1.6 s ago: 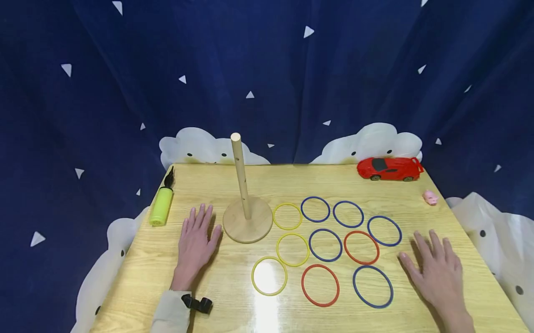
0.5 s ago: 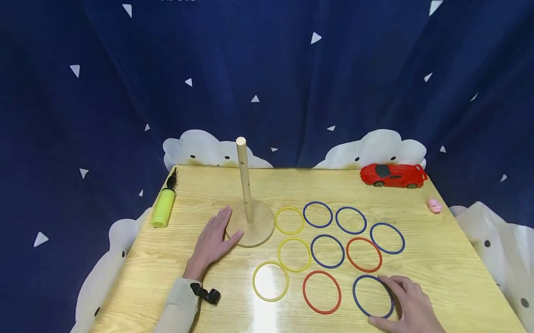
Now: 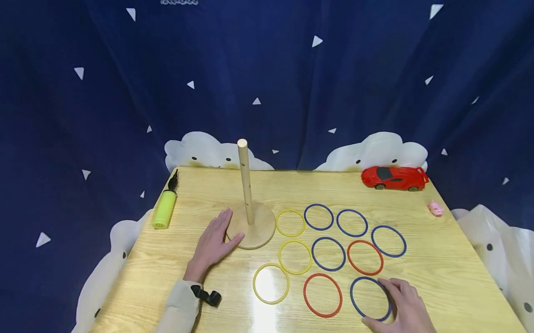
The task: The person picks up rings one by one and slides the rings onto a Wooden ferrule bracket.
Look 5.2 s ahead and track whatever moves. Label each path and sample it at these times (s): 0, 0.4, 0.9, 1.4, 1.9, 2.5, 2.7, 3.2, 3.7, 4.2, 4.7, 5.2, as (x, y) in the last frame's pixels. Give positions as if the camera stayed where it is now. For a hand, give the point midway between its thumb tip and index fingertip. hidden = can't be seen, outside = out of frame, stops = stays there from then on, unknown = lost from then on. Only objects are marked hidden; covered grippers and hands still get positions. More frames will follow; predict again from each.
blue plastic ring: (370, 299) (371, 299) (372, 302) (373, 290) (354, 244) (323, 181) (311, 166) (276, 151) (258, 147) (250, 170) (250, 196) (250, 211)
right hand: (372, 300) (371, 300) (371, 303) (371, 289) (355, 243) (324, 181) (312, 167) (279, 153) (261, 148) (253, 170) (251, 195) (252, 213)

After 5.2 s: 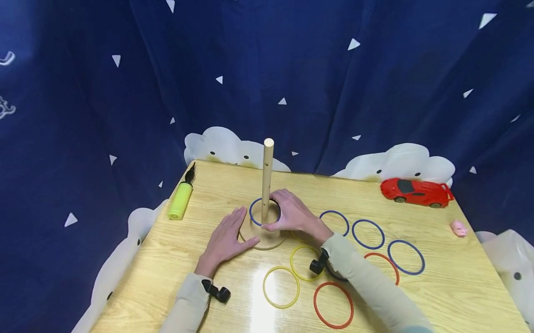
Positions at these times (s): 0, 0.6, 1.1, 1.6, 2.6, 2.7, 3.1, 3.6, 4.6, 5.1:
right hand: (268, 214) (267, 218) (289, 211) (320, 220) (389, 241) (395, 243) (413, 252) (411, 255) (409, 258) (406, 250)

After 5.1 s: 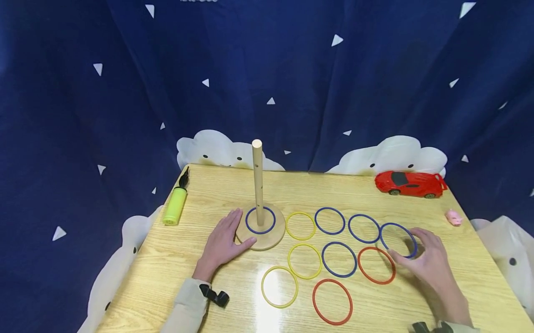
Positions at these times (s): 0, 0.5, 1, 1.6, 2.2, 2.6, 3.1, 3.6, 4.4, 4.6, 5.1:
blue plastic ring: (398, 240) (380, 220) (350, 194) (295, 158) (264, 153) (262, 180) (261, 208) (260, 217) stops
right hand: (401, 242) (384, 221) (355, 195) (301, 159) (270, 155) (267, 180) (264, 207) (264, 217) (273, 220) (283, 223) (310, 230)

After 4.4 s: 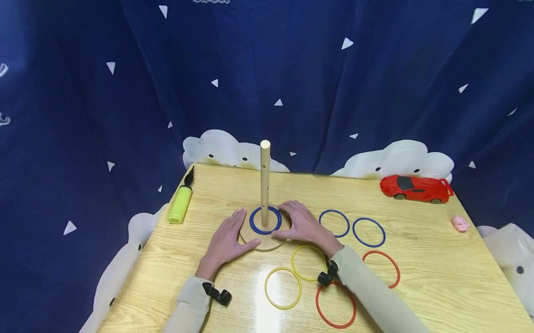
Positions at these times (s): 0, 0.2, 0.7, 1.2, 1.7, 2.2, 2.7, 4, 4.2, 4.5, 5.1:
red plastic ring: (381, 269) (381, 269) (381, 269) (381, 269) (381, 269) (383, 267) (384, 267) (378, 251) (373, 234) (363, 211) (329, 168)
right hand: (278, 221) (288, 224) (314, 232) (354, 248) (380, 264) (385, 267) (386, 270) (381, 253) (377, 235) (367, 212) (334, 171)

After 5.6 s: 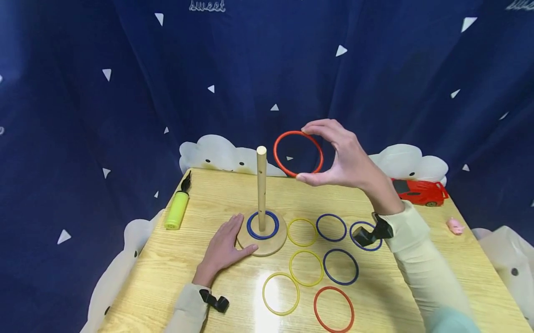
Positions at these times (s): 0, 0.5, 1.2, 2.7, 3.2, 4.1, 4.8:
red plastic ring: (298, 154) (280, 149) (270, 178) (265, 222) stops
right hand: (303, 155) (285, 152) (273, 180) (272, 220) (298, 223) (339, 256) (343, 265)

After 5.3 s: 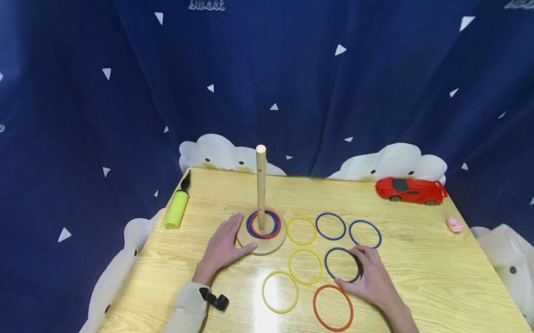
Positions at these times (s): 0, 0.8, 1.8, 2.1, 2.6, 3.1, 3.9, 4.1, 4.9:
blue plastic ring: (342, 265) (343, 266) (332, 214) (322, 194) (296, 160) (272, 158) (267, 208) (267, 212) (261, 218)
right hand: (345, 266) (346, 266) (336, 215) (327, 195) (300, 162) (278, 160) (271, 207) (271, 211) (276, 213)

